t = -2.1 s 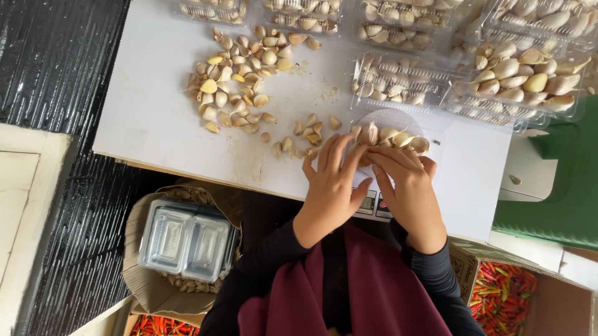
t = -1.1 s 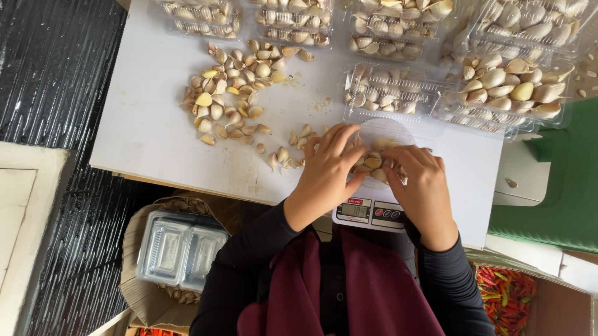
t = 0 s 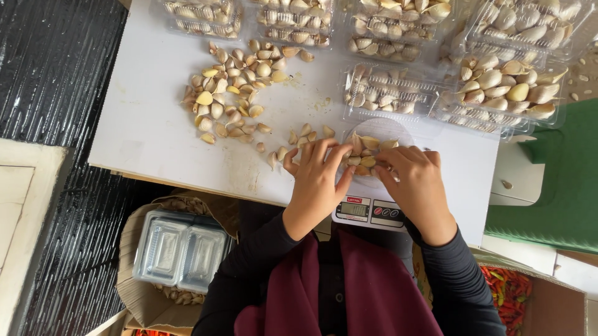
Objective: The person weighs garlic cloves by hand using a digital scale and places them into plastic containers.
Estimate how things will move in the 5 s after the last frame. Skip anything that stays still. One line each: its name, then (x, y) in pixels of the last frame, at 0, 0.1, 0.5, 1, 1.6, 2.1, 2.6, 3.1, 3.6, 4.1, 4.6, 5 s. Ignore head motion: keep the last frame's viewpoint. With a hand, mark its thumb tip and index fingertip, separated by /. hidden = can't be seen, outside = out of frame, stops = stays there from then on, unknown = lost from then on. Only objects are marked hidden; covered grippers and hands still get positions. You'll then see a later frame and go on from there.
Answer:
left hand: (351, 168)/(351, 149) (352, 168)/(353, 152) (353, 170)/(357, 157) (354, 171)/(361, 162) (355, 174)/(360, 164) (348, 171)/(358, 160) (361, 177)/(368, 163) (356, 170)/(360, 162) (359, 169)/(359, 167) (350, 166)/(354, 159) (364, 173)/(373, 159) (360, 172)/(367, 156)
right hand: (376, 169)/(378, 160) (374, 170)/(372, 158) (380, 165)/(372, 158) (384, 157)/(382, 153) (378, 171)/(374, 154) (377, 164)/(382, 151) (379, 169)/(381, 159) (378, 180)/(376, 173) (382, 173)/(388, 172) (369, 151)/(370, 144) (377, 151)/(375, 140) (383, 174)/(381, 157)

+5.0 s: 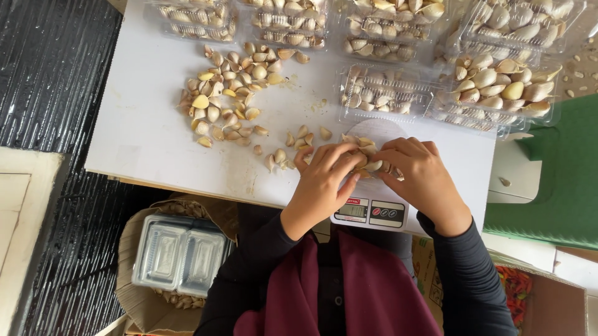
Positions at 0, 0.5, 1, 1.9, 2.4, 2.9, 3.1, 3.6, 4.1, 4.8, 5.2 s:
left hand: (357, 173)/(364, 157) (346, 168)/(351, 158) (346, 170)/(350, 159) (364, 182)/(370, 167) (366, 183)/(368, 171) (370, 188)/(374, 176) (370, 188)/(376, 174) (385, 193)/(388, 177) (385, 198)/(388, 174) (394, 196)/(390, 164) (396, 196)/(392, 166)
right hand: (380, 174)/(378, 158) (375, 172)/(375, 158) (365, 171)/(368, 155) (385, 172)/(383, 155) (375, 166)/(376, 153) (392, 160)/(391, 145) (387, 166)/(379, 154) (408, 171)/(406, 159) (408, 157)/(409, 147) (420, 171)/(417, 162) (404, 171)/(407, 161)

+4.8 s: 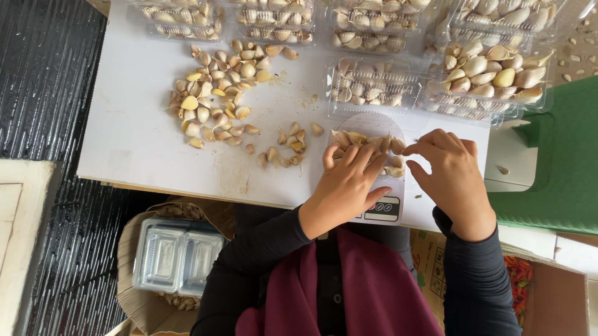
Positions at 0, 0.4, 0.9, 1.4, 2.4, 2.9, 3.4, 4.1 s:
left hand: (387, 189)/(382, 157) (389, 189)/(384, 159) (378, 187)/(378, 163) (373, 187)/(374, 167) (361, 177)/(364, 161) (370, 186)/(371, 173) (377, 185)/(377, 164) (350, 176)/(348, 166)
right hand: (412, 163)/(409, 153) (397, 163)/(399, 153) (398, 171)/(399, 159) (391, 166)/(394, 158) (377, 152)/(380, 142) (383, 153)/(383, 149) (399, 159)/(396, 157) (379, 172)/(378, 169)

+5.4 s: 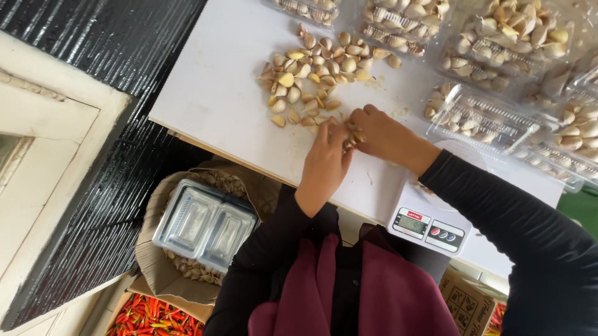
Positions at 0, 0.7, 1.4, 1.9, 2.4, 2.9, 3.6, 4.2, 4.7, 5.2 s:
handful of garlic cloves: (352, 136) (328, 137) (326, 141) (337, 145) (349, 138) (367, 130) (330, 149) (313, 154) (319, 155) (339, 159)
left hand: (351, 151)/(344, 130) (337, 151)/(315, 120) (324, 162)/(314, 129) (330, 167)/(326, 142) (340, 139)/(344, 127) (341, 137)/(340, 118) (318, 134)/(328, 129) (301, 139)/(309, 136) (306, 143)/(315, 137) (323, 143)/(339, 139)
right hand: (357, 145)/(355, 122) (322, 150)/(307, 113) (343, 150)/(337, 135) (345, 143)/(338, 139) (348, 136)/(347, 133) (362, 121)/(358, 126) (360, 136)/(345, 124) (347, 162)/(341, 137) (358, 142)/(353, 133) (343, 163)/(333, 149)

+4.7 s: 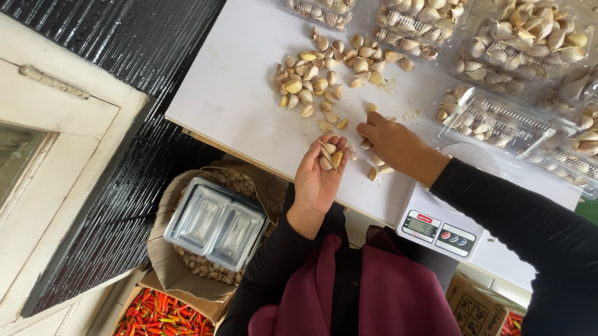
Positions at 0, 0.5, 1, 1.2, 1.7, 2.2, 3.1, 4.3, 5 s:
handful of garlic cloves: (330, 156) (350, 160) (344, 162) (343, 161) (341, 161) (344, 161) (348, 158) (341, 161) (341, 166)
left hand: (318, 143)/(327, 138) (334, 143)/(350, 140) (333, 146)/(343, 146) (332, 146)/(342, 145) (331, 145)/(340, 145) (332, 146)/(343, 144) (336, 142)/(346, 141) (331, 145)/(339, 144) (331, 149)/(340, 146)
right hand: (369, 144)/(364, 135) (354, 163)/(345, 149) (369, 189)/(382, 140) (366, 179)/(385, 143) (370, 153)/(368, 140) (368, 138)/(370, 132) (366, 145)/(365, 126) (380, 143)/(377, 142) (363, 157)/(368, 138)

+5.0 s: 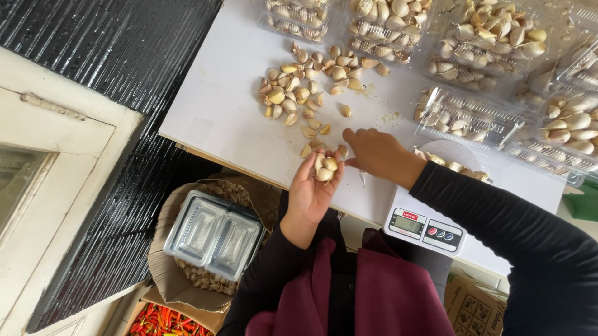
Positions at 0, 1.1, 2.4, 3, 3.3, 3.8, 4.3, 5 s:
handful of garlic cloves: (324, 168) (317, 171) (420, 180) (407, 184) (409, 182) (409, 182) (405, 183) (404, 181)
tan garlic clove: hidden (334, 146) (497, 207) (485, 199) (479, 196) stops
left hand: (314, 153)/(322, 150) (307, 155)/(314, 152) (416, 159)/(422, 162) (404, 163)/(411, 162) stops
right hand: (347, 159)/(352, 141) (347, 158)/(339, 147) (494, 199)/(495, 202) (482, 190)/(486, 190) (492, 186)/(490, 183) (493, 197)/(488, 184) (497, 196)/(488, 190) (474, 199)/(472, 188)

